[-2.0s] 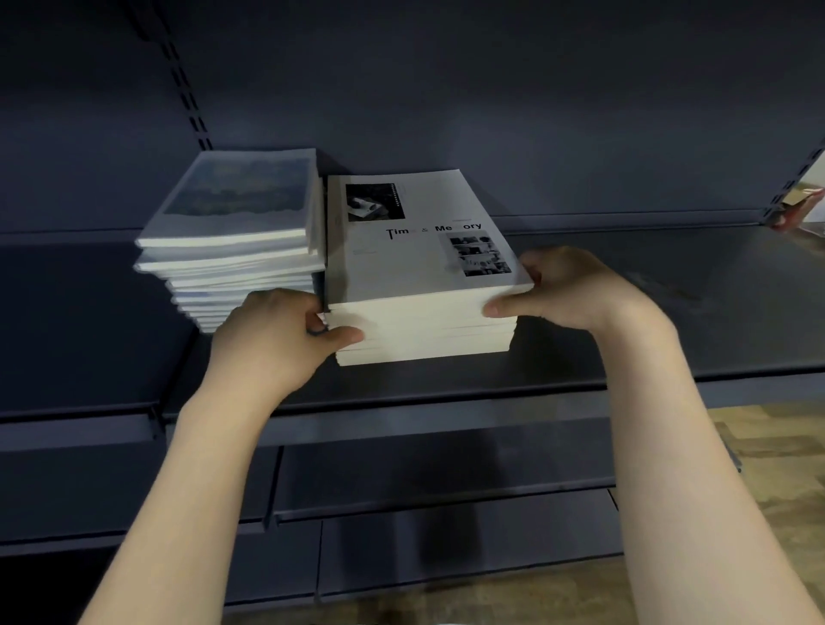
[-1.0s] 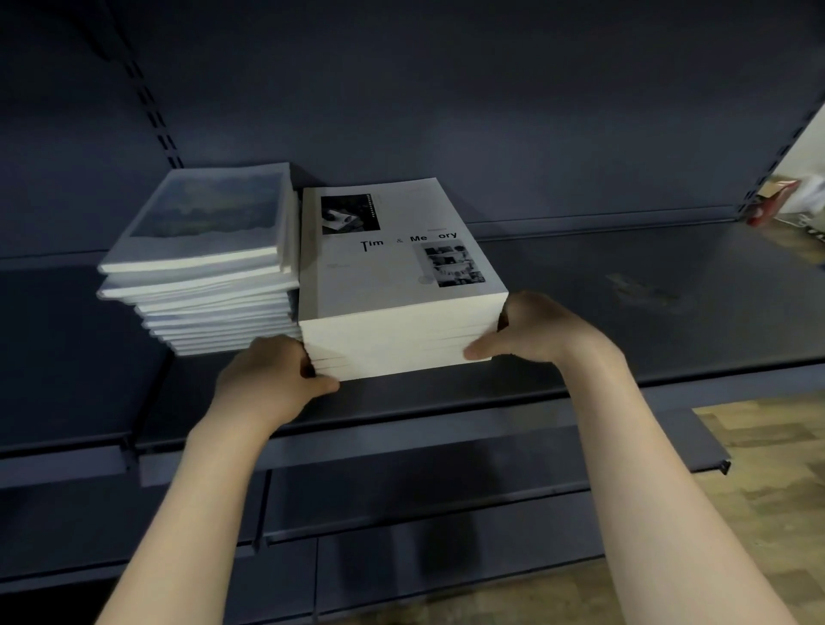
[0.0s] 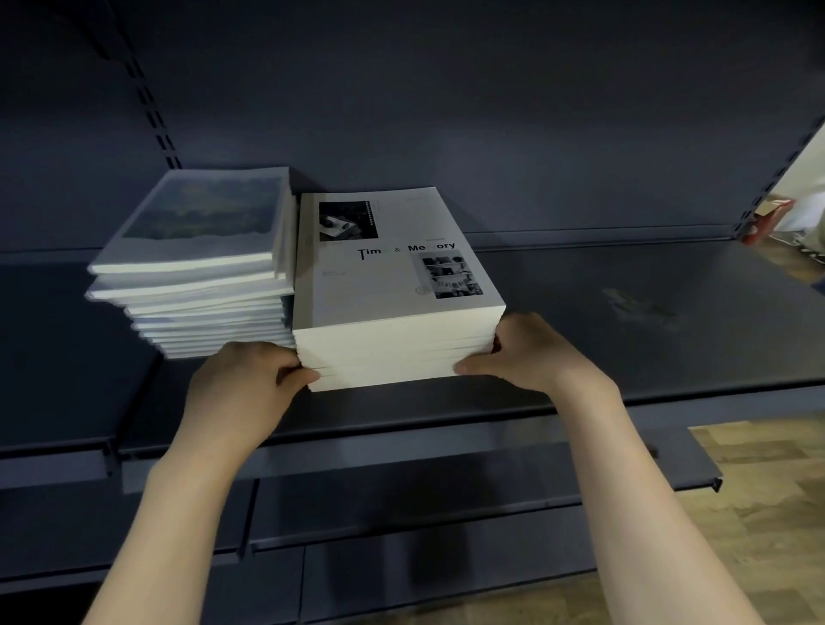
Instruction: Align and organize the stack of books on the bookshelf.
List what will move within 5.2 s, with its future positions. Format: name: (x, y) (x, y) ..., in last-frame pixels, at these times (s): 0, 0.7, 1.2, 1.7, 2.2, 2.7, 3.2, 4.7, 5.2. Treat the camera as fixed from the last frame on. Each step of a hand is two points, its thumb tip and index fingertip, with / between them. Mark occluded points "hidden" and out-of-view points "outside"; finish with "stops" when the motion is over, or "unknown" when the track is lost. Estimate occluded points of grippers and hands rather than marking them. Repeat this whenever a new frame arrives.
left hand: (315, 360)/(309, 369) (314, 369)/(311, 364) (327, 371)/(318, 376) (328, 358)/(301, 373) (325, 354)/(293, 367) (322, 354)/(296, 381) (327, 354)/(314, 362) (324, 354)/(316, 367) (323, 342)/(308, 368)
right hand: (456, 367)/(462, 330) (456, 366)/(462, 324) (457, 357)/(477, 347) (459, 350)/(502, 359) (470, 348)/(494, 355) (469, 350)/(486, 352) (471, 350)/(483, 355) (464, 342)/(484, 351) (464, 339)/(501, 361)

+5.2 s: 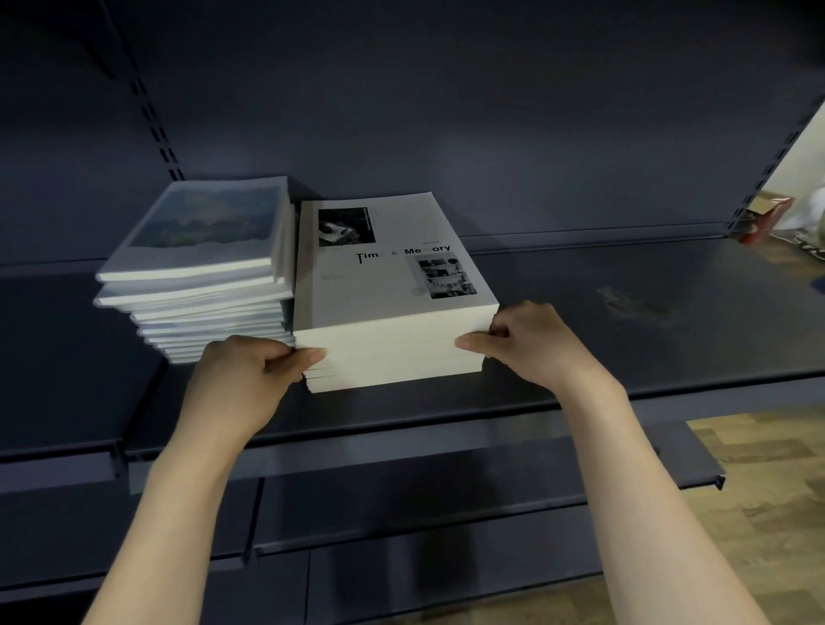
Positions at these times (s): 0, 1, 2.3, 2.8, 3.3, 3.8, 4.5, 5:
left hand: (321, 342)/(308, 369) (329, 318)/(290, 340) (344, 374)/(323, 352) (344, 369)/(319, 358) (341, 364)/(318, 349) (344, 366)/(301, 376) (316, 319)/(317, 296) (322, 325)/(318, 299)
right hand: (458, 337)/(495, 358) (446, 313)/(457, 309) (434, 364)/(456, 300) (441, 369)/(459, 296) (439, 368)/(458, 296) (432, 365)/(477, 273) (409, 308)/(399, 288) (401, 315)/(400, 287)

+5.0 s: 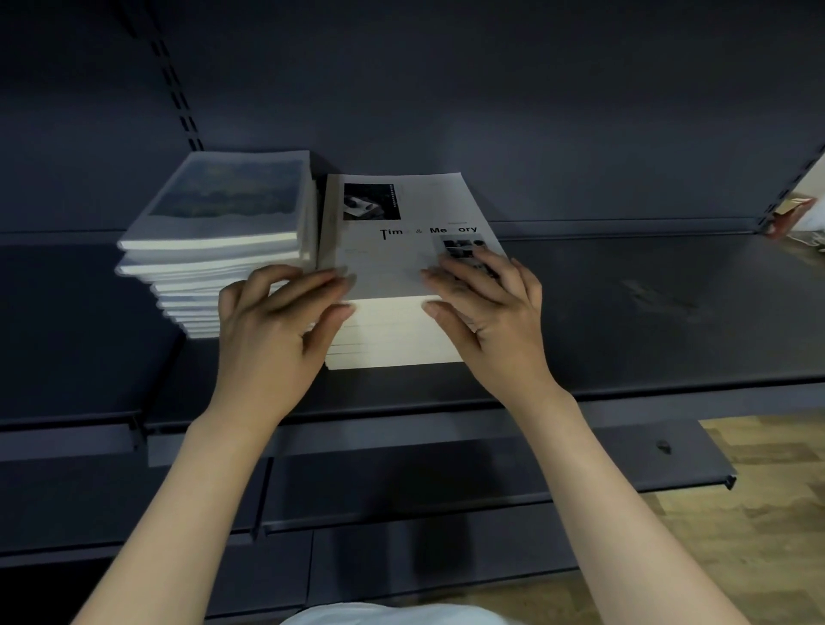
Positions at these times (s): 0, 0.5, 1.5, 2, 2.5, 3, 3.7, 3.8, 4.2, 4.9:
left hand: (349, 304)/(344, 278) (351, 333)/(323, 333) (352, 321)/(319, 344) (340, 320)/(330, 326) (336, 318)/(325, 326) (343, 339)/(329, 345) (349, 341)/(316, 358) (349, 341)/(320, 353) (351, 345)/(335, 348) (339, 342)/(323, 354)
right hand: (429, 298)/(429, 269) (433, 309)/(486, 241) (463, 317)/(489, 312) (465, 324)/(485, 300) (471, 321)/(487, 296) (472, 330)/(488, 321) (469, 332)/(475, 309) (469, 331)/(475, 308) (470, 331)/(476, 309) (464, 342)/(477, 318)

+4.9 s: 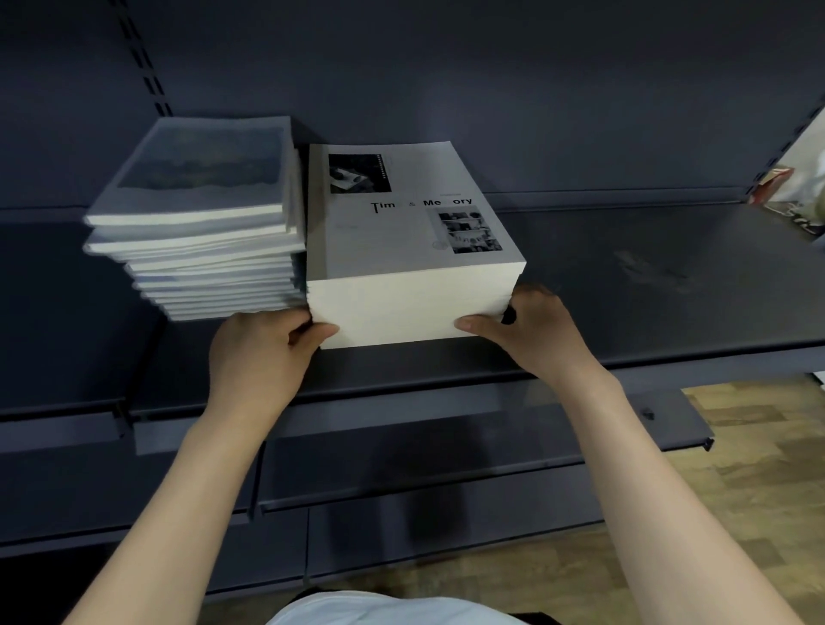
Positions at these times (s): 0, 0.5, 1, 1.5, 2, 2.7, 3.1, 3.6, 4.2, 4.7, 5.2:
left hand: (332, 320)/(315, 334) (345, 327)/(317, 335) (349, 313)/(284, 240) (345, 284)/(328, 251) (347, 282)/(326, 246) (188, 222)/(144, 170) (162, 238)/(154, 193) (129, 259)/(149, 238) (123, 235)/(89, 266) (140, 237)/(116, 252) (155, 244)/(128, 256)
right hand: (460, 317)/(472, 293) (455, 320)/(478, 297) (473, 292)/(519, 226) (463, 272)/(491, 220) (457, 277)/(489, 221) (245, 228)/(276, 188) (211, 236)/(222, 180) (219, 236)/(225, 188) (206, 222)/(306, 251) (232, 229)/(294, 238) (253, 247)/(296, 239)

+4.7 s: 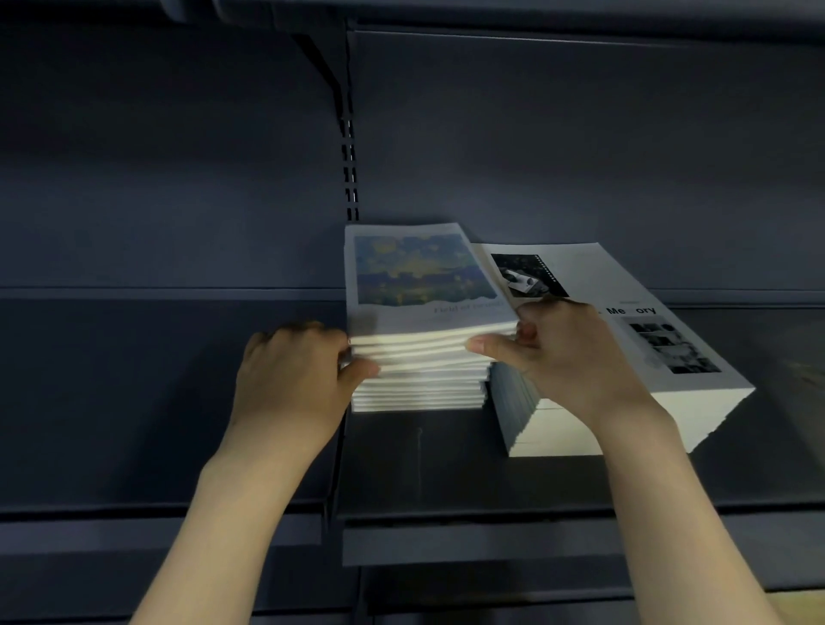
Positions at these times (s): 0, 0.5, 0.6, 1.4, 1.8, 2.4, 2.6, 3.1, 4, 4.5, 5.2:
left hand: (383, 345)/(350, 354) (397, 353)/(356, 357) (393, 355)/(356, 363) (376, 348)/(349, 353) (377, 346)/(345, 353) (386, 356)/(346, 371) (389, 352)/(351, 358) (376, 340)/(360, 345) (376, 359)/(351, 359) (388, 355)/(355, 365) (369, 362)/(349, 370)
right hand: (466, 341)/(529, 354) (472, 355)/(514, 350) (470, 353)/(514, 350) (466, 354)/(507, 355) (469, 361)/(514, 350) (472, 359)/(518, 358) (467, 346)/(514, 348) (465, 340)/(514, 355) (477, 346)/(507, 348) (470, 372)/(512, 353) (464, 366)/(501, 342)

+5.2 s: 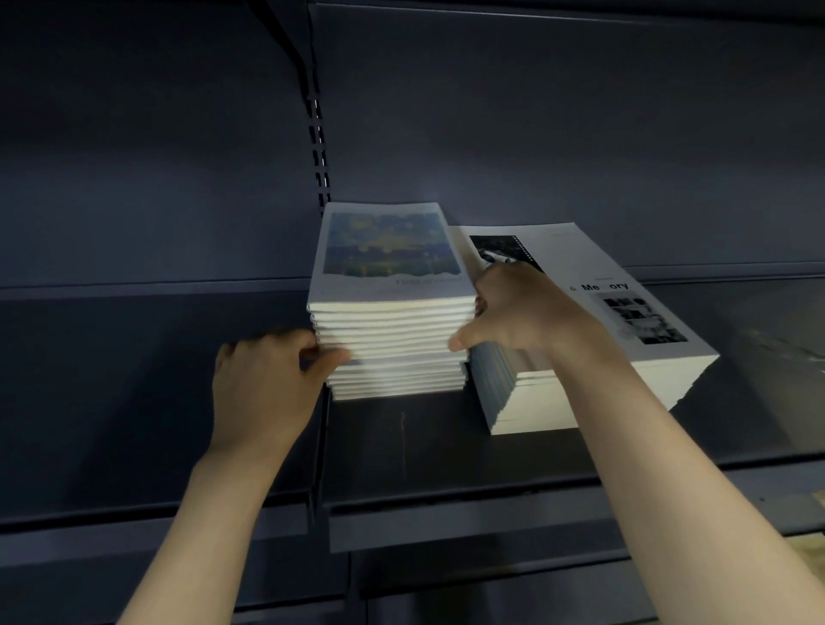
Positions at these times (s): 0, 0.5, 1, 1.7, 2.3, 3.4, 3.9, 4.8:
left hand: (350, 349)/(329, 358) (354, 348)/(327, 358) (347, 348)/(324, 354) (366, 342)/(325, 349) (351, 337)/(314, 346) (347, 372)/(319, 358) (357, 361)/(330, 359) (340, 363)/(318, 382)
right hand: (445, 348)/(481, 322) (444, 343)/(474, 327) (449, 354)/(484, 333) (444, 358)/(482, 329) (443, 351)/(462, 312) (468, 353)/(482, 327) (462, 358)/(479, 325) (437, 357)/(467, 322)

